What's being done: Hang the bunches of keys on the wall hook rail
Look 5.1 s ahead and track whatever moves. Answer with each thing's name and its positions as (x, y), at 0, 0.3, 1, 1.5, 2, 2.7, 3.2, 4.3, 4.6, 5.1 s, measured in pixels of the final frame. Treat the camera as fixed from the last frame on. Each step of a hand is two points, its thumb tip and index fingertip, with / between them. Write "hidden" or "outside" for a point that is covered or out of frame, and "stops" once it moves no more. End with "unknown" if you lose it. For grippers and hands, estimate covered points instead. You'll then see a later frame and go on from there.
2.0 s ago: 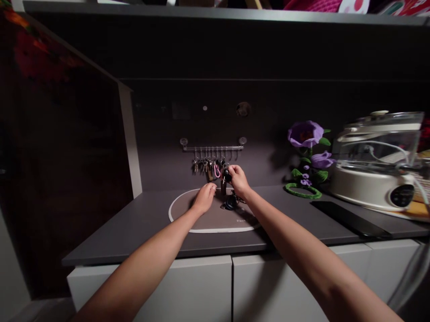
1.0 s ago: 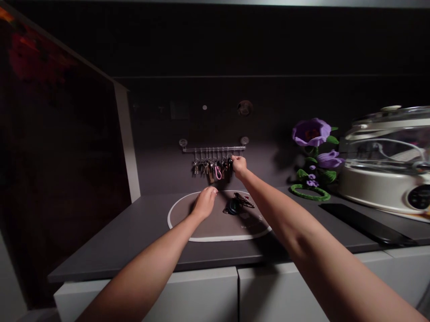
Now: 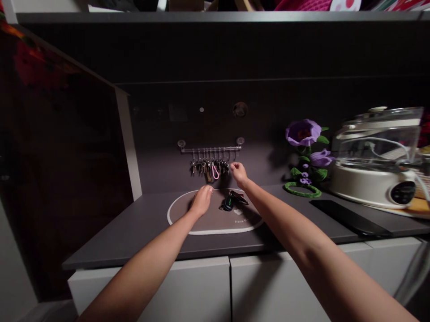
large key bunch with black-green car fob: (231, 201) (231, 201) (232, 201) (230, 202) (228, 199) (225, 193) (224, 188) (223, 180) (225, 181) (232, 177)
left hand: (210, 189)/(214, 193) (215, 188)/(216, 188) (229, 195)/(225, 200) (229, 199)/(227, 202) (228, 196)/(227, 195) (223, 183)/(222, 182) (221, 180)/(220, 179) (217, 175)/(217, 176) (221, 178)/(222, 178) (222, 183)/(223, 190)
right hand: (231, 165)/(232, 166) (233, 171)/(234, 171) (236, 189)/(233, 188) (235, 191)/(233, 191) (235, 190)/(233, 190) (238, 189)/(233, 185) (232, 189)/(232, 188) (227, 166)/(229, 168) (227, 166)/(228, 168) (231, 161)/(234, 165)

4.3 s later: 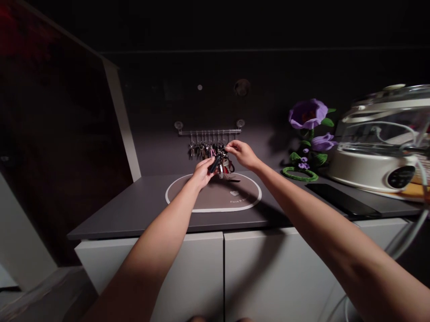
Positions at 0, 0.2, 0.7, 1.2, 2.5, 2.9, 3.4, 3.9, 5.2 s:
large key bunch with black-green car fob: (220, 162) (223, 163) (230, 159) (231, 153) stops
small key bunch with red tag: (234, 181) (234, 181) (234, 181) (234, 181) (234, 181) (234, 181) (231, 180) (229, 181) (226, 176)
left hand: (215, 158)/(216, 158) (219, 160)/(220, 160) (220, 165)/(221, 172) (220, 167)/(223, 174) (220, 169)/(222, 175) (222, 173)/(224, 175) (221, 177)/(224, 176) (222, 178)/(224, 177) (223, 168)/(224, 171)
right hand: (225, 148)/(227, 150) (225, 148)/(227, 150) (230, 143)/(233, 148) (235, 135)/(236, 141) (235, 142)/(235, 143) (235, 155)/(235, 156) (231, 178)/(232, 180) (228, 181)/(230, 182) (226, 172)/(228, 171)

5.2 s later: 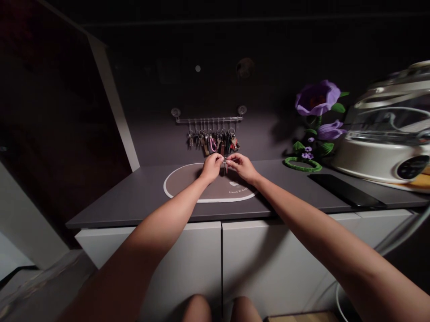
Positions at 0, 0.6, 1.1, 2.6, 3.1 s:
small key bunch with red tag: (226, 165) (235, 158) (243, 135) (239, 137) (241, 134)
left hand: (222, 158)/(224, 161) (221, 159)/(223, 161) (221, 161)/(223, 164) (227, 162)/(219, 146) (206, 189)/(187, 150)
right hand: (226, 162)/(228, 161) (236, 150)/(237, 152) (242, 127)/(243, 129) (239, 139)/(242, 135) (227, 181)/(243, 145)

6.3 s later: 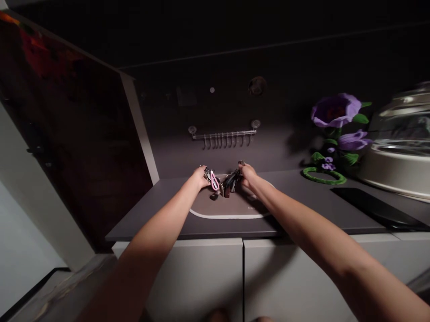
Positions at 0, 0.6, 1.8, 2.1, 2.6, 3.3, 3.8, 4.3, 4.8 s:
small bunch of silver keys: (205, 156) (205, 156) (205, 156) (205, 156) (194, 189) (194, 190) (196, 185) (198, 182) (200, 180)
bunch of metal keys with tan tag: (207, 176) (197, 188) hidden hidden hidden hidden hidden hidden hidden
key bunch with pink loop strap: (214, 182) (207, 187) (205, 191) (205, 191) (204, 185) stops
left hand: (207, 167)/(210, 167) (196, 188)/(202, 182) (196, 174)/(194, 194) (199, 170)/(196, 177) (198, 182)/(202, 183) (199, 187)/(201, 188) (198, 181)/(199, 183) (200, 176)/(199, 176) (200, 176)/(199, 176)

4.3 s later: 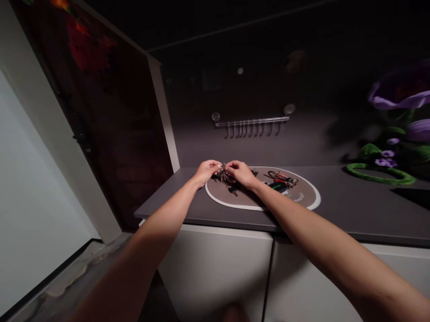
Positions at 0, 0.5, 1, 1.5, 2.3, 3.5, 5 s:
small bunch of silver keys: (221, 172) (223, 169) (229, 164) (230, 141) stops
left hand: (223, 165)/(222, 166) (224, 164)/(222, 165) (219, 164)/(221, 167) (219, 166)/(221, 170) (218, 165)/(220, 169) (213, 167)/(217, 169) (219, 165)/(217, 167)
right hand: (226, 168)/(226, 169) (227, 165)/(227, 167) (231, 159)/(232, 160) (232, 134)/(233, 136) (232, 134)/(230, 134) (227, 160)/(227, 157) (222, 170)/(221, 170)

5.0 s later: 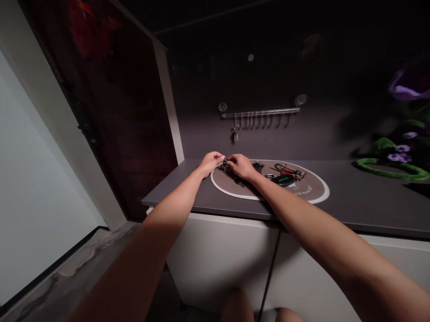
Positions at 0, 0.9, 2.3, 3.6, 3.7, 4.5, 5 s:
small bunch of dark-headed keys: (224, 165) (227, 160) (242, 129) (241, 133) stops
right hand: (228, 163)/(227, 162) (231, 155)/(231, 157) (245, 124)/(244, 125) (244, 139)/(244, 139) (242, 142)/(243, 141) (230, 168)/(228, 167) (232, 166)/(230, 166)

